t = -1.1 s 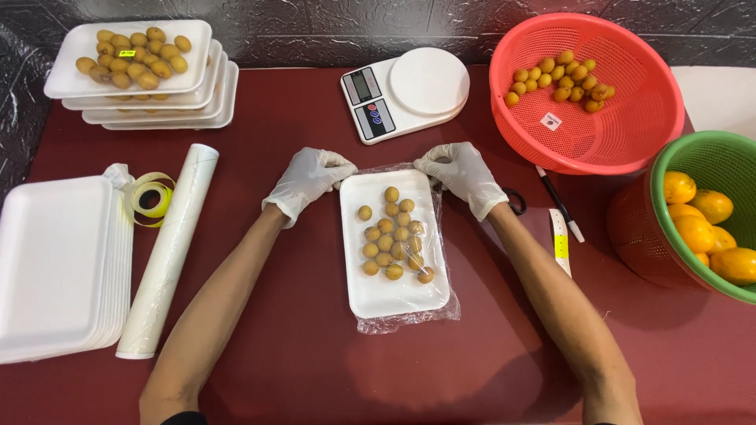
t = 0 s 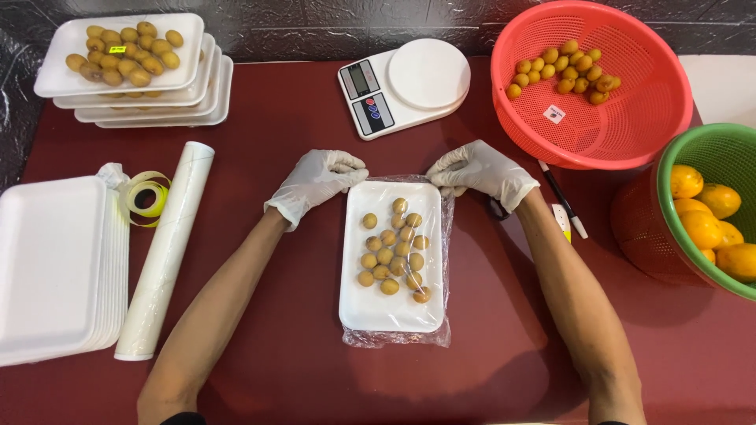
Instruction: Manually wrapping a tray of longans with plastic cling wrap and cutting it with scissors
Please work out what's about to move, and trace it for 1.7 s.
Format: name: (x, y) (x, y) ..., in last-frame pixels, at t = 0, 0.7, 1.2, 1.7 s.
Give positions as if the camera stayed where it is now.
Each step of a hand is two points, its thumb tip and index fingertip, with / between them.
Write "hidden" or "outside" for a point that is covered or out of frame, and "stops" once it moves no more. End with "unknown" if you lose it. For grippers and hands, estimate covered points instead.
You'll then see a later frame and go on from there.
right hand: (430, 184)/(428, 173) (426, 187)/(425, 177) (399, 175)/(401, 163) (391, 174)/(391, 174)

